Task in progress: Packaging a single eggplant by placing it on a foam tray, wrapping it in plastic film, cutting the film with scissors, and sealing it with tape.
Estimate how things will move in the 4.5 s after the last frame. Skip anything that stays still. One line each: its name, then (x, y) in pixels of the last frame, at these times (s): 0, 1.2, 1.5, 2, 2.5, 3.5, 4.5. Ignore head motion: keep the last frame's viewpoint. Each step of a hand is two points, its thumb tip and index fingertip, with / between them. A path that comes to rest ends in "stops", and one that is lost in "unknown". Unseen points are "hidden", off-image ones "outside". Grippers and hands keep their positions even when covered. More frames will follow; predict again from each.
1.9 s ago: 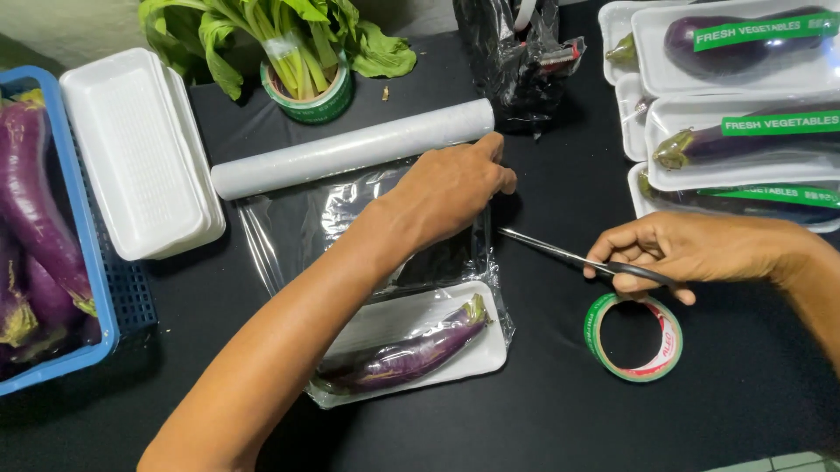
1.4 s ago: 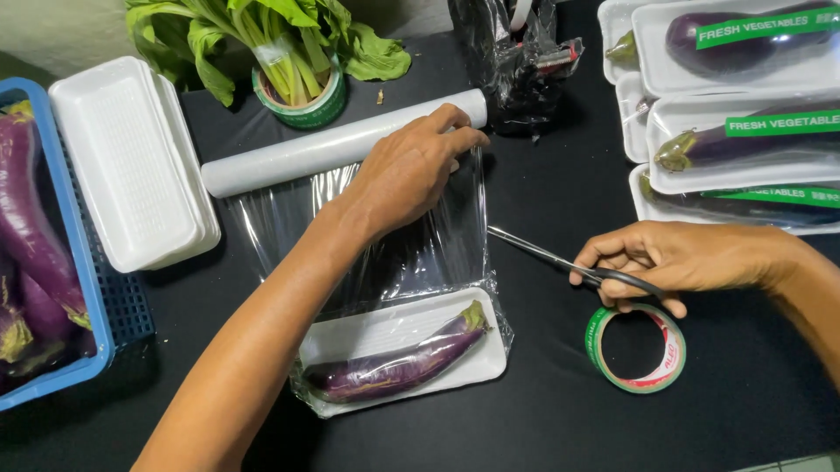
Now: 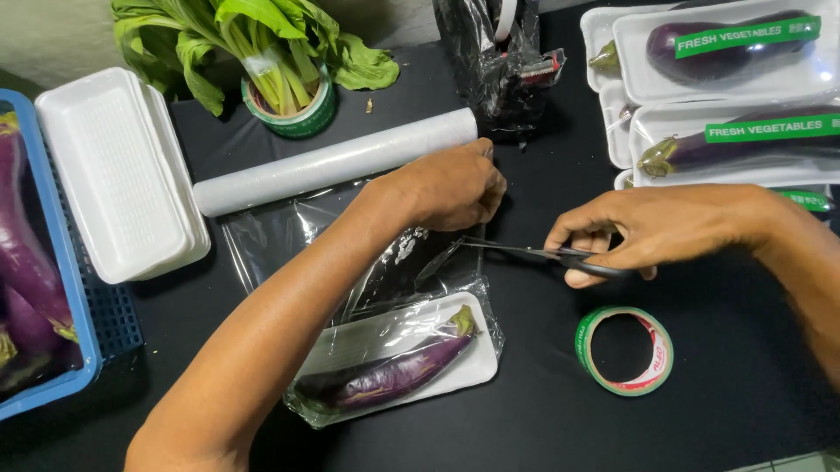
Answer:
black-handled scissors: (556, 256) (490, 237) (477, 241) (445, 244) (402, 251) (312, 272) (280, 272)
roll of plastic film: (336, 163) (336, 163) (336, 163) (336, 163) (336, 163) (332, 144) (341, 141)
left hand: (477, 210)/(482, 220) (498, 199)/(498, 203) (384, 204)/(439, 190) (344, 201)/(390, 191) (301, 194)/(353, 171) (291, 166)/(328, 150) (308, 161)/(320, 166)
right hand: (567, 281)/(551, 270) (504, 265)/(489, 256) (489, 272)/(475, 258) (453, 273)/(445, 263) (409, 286)/(407, 277) (309, 309)/(328, 302) (269, 310)/(288, 277)

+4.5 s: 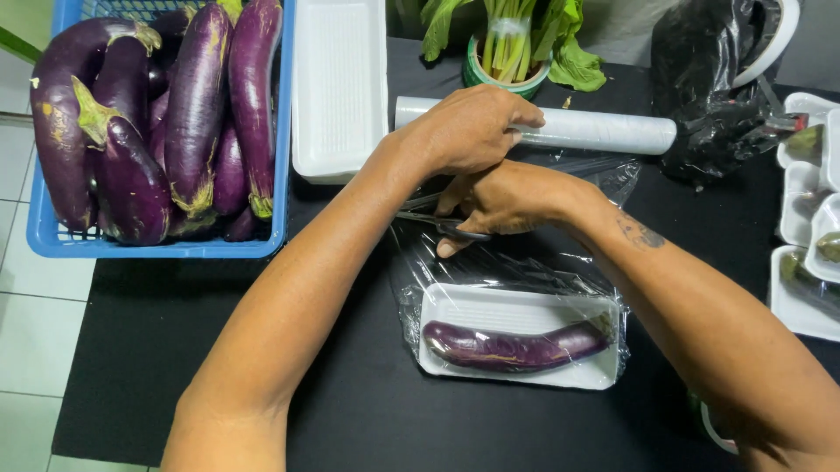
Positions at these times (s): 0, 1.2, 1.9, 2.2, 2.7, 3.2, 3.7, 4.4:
black-handled scissors: (440, 224) (516, 413) stops
roll of plastic film: (535, 127) (524, 126) (524, 126) (524, 126) (544, 127) (536, 164) (531, 185) (538, 122)
left hand: (512, 134)/(518, 142) (411, 188)/(435, 163) (402, 196)/(422, 165) (397, 198)/(419, 167) (433, 126)/(454, 113) (440, 155)/(472, 132) (429, 196)/(454, 168) (433, 117)/(467, 92)
right hand: (440, 253)/(446, 231) (624, 215)/(629, 224) (623, 233)/(633, 242) (638, 237)/(643, 247) (657, 165)/(650, 144) (628, 172)/(632, 145) (612, 212)/(617, 179) (626, 135)/(628, 97)

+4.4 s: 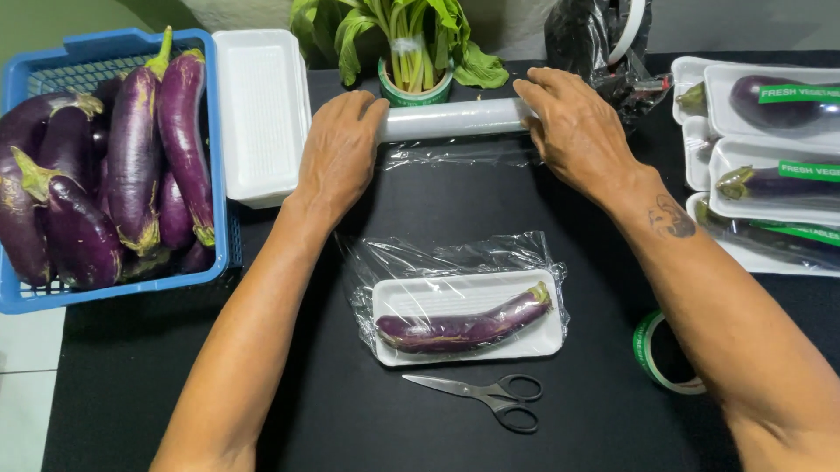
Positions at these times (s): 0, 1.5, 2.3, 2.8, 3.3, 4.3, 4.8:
black-handled scissors: (480, 392) (491, 395) (714, 339) stops
cut sheet of clear plastic film: (454, 262) (466, 259) (464, 257) (466, 314) (479, 402) (482, 397) (477, 386)
left hand: (358, 129)/(382, 102) (405, 241)/(403, 247) (400, 249)/(397, 254) (360, 324)/(355, 320) outside (368, 308)/(357, 326) (329, 293)/(330, 306)
right hand: (530, 117)/(521, 84) (495, 429)/(510, 385) (568, 258)/(585, 216) (622, 306)/(622, 312) outside (564, 265)/(564, 275) (571, 255)/(568, 261)

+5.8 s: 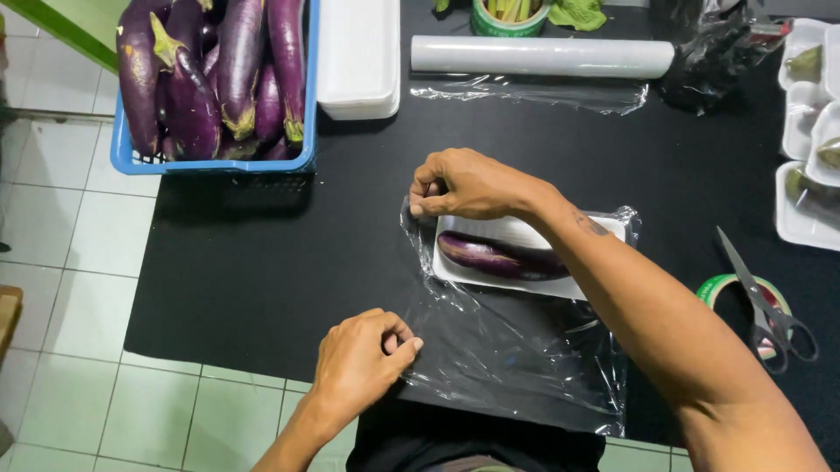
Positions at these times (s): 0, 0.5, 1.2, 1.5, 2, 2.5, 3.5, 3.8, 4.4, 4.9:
white foam tray with one eggplant: (525, 254) (525, 254) (525, 254) (525, 254) (525, 254) (525, 254) (521, 237) stops
cut sheet of clear plastic film: (514, 328) (499, 321) (491, 312) (493, 311) (508, 299) (516, 296) stops
left hand: (416, 342)/(409, 352) (377, 388)/(374, 400) (417, 177)/(411, 150) (412, 180)/(413, 155) (397, 177)/(399, 159) (415, 200)/(404, 209) (425, 252)/(422, 268) (429, 253)/(423, 266) stops
right hand: (415, 212)/(423, 218) (415, 177)/(427, 188) (639, 218)/(639, 232) (636, 222)/(639, 235) (648, 190)/(643, 194) (661, 188)/(660, 201) (619, 224)/(624, 243) (573, 189)/(571, 182) (472, 173)/(480, 176) (621, 176)/(626, 197)

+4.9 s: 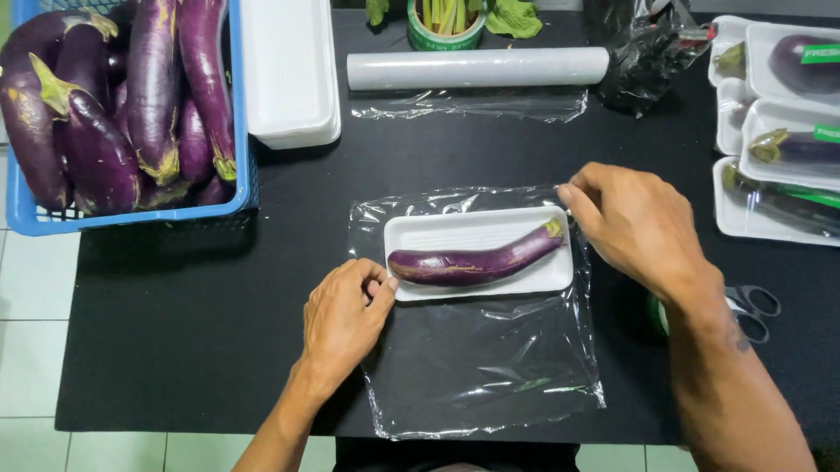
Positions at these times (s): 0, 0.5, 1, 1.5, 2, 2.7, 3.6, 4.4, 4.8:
left hand: (391, 281)/(383, 297) (381, 271)/(380, 282) (355, 231)/(355, 220) (354, 195)/(351, 198) (415, 189)/(418, 173) (433, 194)/(429, 197) (399, 192)/(392, 201) (392, 218)/(397, 212) (409, 204)/(414, 198)
right hand: (569, 190)/(577, 208) (573, 246)/(577, 260) (609, 188)/(603, 188) (576, 183)/(576, 183) (515, 190)/(515, 196) (520, 190)/(525, 200) (579, 189)/(577, 199) (575, 207)/(572, 205) (546, 197)/(540, 192)

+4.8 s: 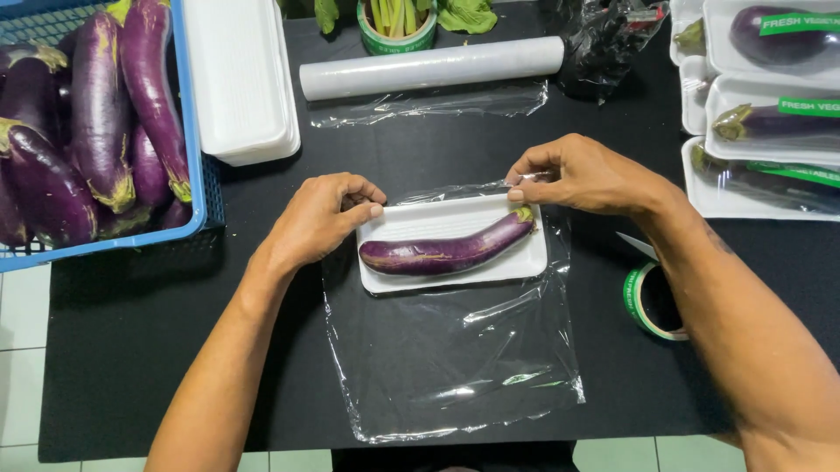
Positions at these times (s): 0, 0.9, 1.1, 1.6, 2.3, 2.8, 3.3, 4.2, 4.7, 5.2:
left hand: (377, 211)/(382, 204) (369, 197)/(373, 199) (379, 209)/(381, 192) (356, 197)/(364, 192) (370, 199)/(371, 199) (364, 194)/(367, 196) (364, 189)/(365, 190) (370, 214)/(375, 222) (367, 219)/(370, 221) (361, 241)/(368, 227)
right hand: (514, 193)/(509, 189) (508, 194)/(509, 197) (503, 200)/(502, 196) (497, 188)/(495, 190) (510, 198)/(505, 195) (498, 175)/(497, 176) (505, 179)/(500, 176) (511, 217)/(516, 222) (530, 231)/(506, 221) (496, 274)/(502, 226)

